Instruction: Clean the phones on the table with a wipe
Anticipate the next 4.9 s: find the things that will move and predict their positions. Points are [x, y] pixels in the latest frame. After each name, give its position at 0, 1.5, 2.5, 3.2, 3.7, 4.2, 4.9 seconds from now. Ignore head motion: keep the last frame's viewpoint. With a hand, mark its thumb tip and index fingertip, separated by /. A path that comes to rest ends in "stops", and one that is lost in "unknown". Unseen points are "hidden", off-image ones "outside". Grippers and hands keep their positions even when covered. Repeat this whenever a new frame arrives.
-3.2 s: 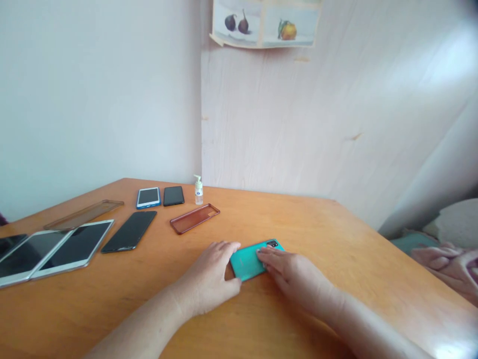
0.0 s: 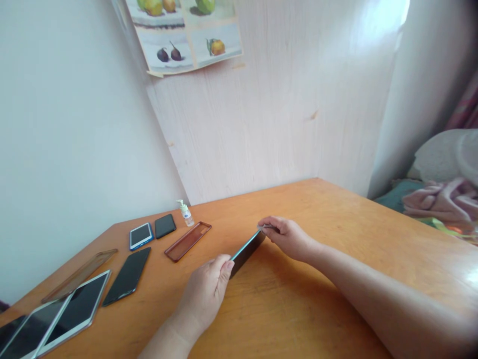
small white wipe: [264, 228] [243, 246] [276, 224] [267, 224] [269, 225] [247, 244] [260, 234]
right hand: [264, 231]/[259, 229] [254, 249]/[240, 239] [273, 221]/[272, 224] [267, 224]/[267, 223] [267, 222]/[271, 218] [251, 244]/[249, 239] [259, 233]/[259, 232]

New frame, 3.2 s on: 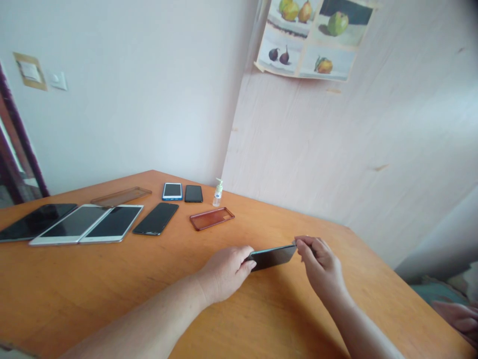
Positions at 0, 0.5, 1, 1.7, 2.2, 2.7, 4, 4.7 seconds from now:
small white wipe: [297, 243] [296, 245] [271, 250] [286, 249] [268, 255] [259, 262] [281, 256] [295, 255]
left hand: [253, 263]/[249, 269] [253, 264]/[250, 270] [255, 265]/[252, 271] [256, 267]/[254, 273] [260, 270]/[255, 278] stops
right hand: [299, 243]/[296, 242] [299, 241]/[299, 239] [278, 253]/[273, 247] [288, 247]/[285, 246] [273, 257]/[268, 254] [266, 264]/[260, 260] [283, 252]/[279, 250] [293, 247]/[290, 247]

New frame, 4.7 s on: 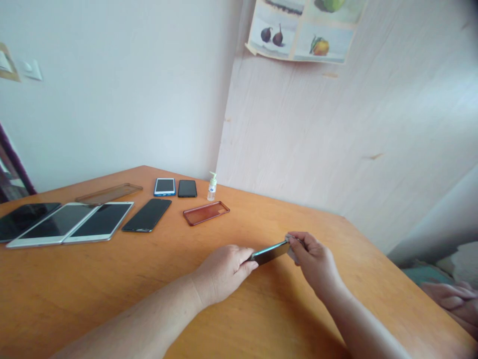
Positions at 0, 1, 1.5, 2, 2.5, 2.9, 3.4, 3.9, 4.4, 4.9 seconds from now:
small white wipe: [290, 246] [256, 254] [258, 255] [271, 248] [287, 246] [292, 245] [276, 247] [260, 252] [262, 252] [285, 245]
right hand: [288, 238]/[285, 239] [265, 256]/[258, 251] [268, 254]/[261, 251] [276, 247]/[270, 245] [287, 240]/[282, 240] [291, 236]/[287, 239] [279, 244]/[275, 246] [269, 252]/[263, 251] [270, 252]/[264, 252] [287, 239]/[282, 242]

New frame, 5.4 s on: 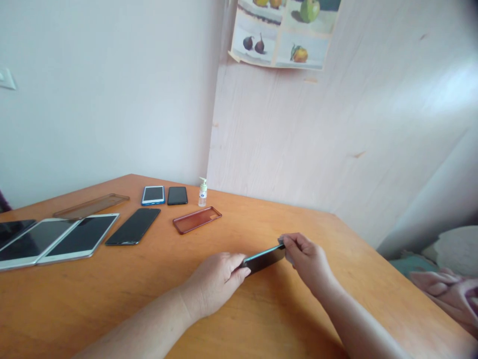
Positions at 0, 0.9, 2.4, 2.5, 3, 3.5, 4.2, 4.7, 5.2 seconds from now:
teal smartphone: [265, 259] [262, 260] [255, 257] [255, 256] [255, 258] [255, 267] stops
small white wipe: [284, 246] [263, 247] hidden hidden hidden hidden [252, 265] [257, 254] [243, 271]
left hand: [247, 269]/[245, 279] [244, 266]/[242, 274] [246, 259]/[245, 248] [246, 257]/[245, 247] [254, 279]/[246, 255] [246, 300]/[236, 278] [245, 305]/[239, 256] [248, 300]/[239, 261] [242, 295]/[239, 262]
right hand: [284, 239]/[280, 243] [273, 249]/[265, 248] [265, 254]/[265, 239] [260, 260]/[259, 241] [264, 259]/[257, 244] [259, 270]/[249, 253] [259, 279]/[250, 260] [256, 287]/[251, 260] [245, 297]/[232, 294]

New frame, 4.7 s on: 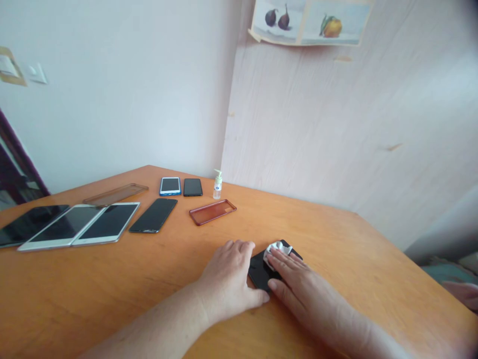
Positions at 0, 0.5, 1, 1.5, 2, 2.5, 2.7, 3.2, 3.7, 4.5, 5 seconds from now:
teal smartphone: [273, 265] [274, 264] [274, 264] [272, 264] [272, 263] [272, 263] [272, 262] [271, 262] [273, 261] [275, 267] [283, 276]
small white wipe: [275, 250] [261, 267] [279, 261] [274, 249] [259, 252] [260, 252] [287, 243] [289, 247] [294, 251] [267, 271] [272, 253]
left hand: [266, 295]/[256, 255] [260, 290]/[256, 256] [265, 298]/[256, 256] [262, 292]/[255, 255] [262, 290]/[251, 234] [261, 288]/[252, 235] [263, 292]/[254, 238] [263, 291]/[255, 247] [262, 290]/[255, 251] [266, 301]/[263, 266] [261, 300]/[268, 287]
right hand: [274, 283]/[268, 255] [265, 293]/[251, 288] [286, 258]/[282, 261] [278, 271]/[271, 252] [265, 276]/[257, 253] [267, 277]/[260, 252] [282, 260]/[281, 242] [285, 270]/[279, 255] [287, 274]/[286, 254] [276, 298]/[264, 272] [278, 274]/[266, 259]

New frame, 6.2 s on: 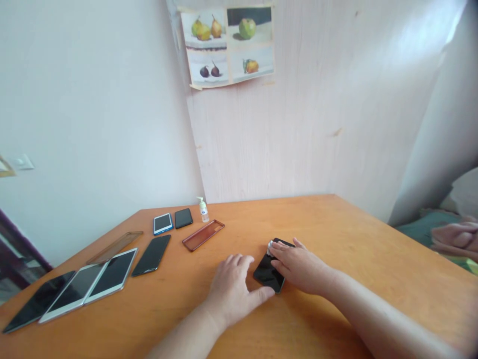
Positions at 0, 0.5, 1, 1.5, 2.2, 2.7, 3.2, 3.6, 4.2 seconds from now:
teal smartphone: [274, 265] [268, 265] [261, 267] stops
small white wipe: [271, 247] [273, 246] [247, 265] [237, 265] [270, 242] [271, 249] [275, 253] [276, 256] [274, 249]
left hand: [271, 292]/[256, 267] [264, 292]/[253, 266] [249, 295]/[232, 258] [246, 293]/[228, 250] [247, 295]/[232, 255] [248, 295]/[236, 259] [246, 295]/[240, 265] stops
right hand: [275, 261]/[266, 253] [275, 256]/[268, 254] [255, 278]/[246, 266] [247, 281]/[238, 267] [266, 261]/[263, 247] [269, 272]/[264, 256] [276, 278]/[269, 264] [277, 279]/[271, 264] [270, 270]/[267, 260]

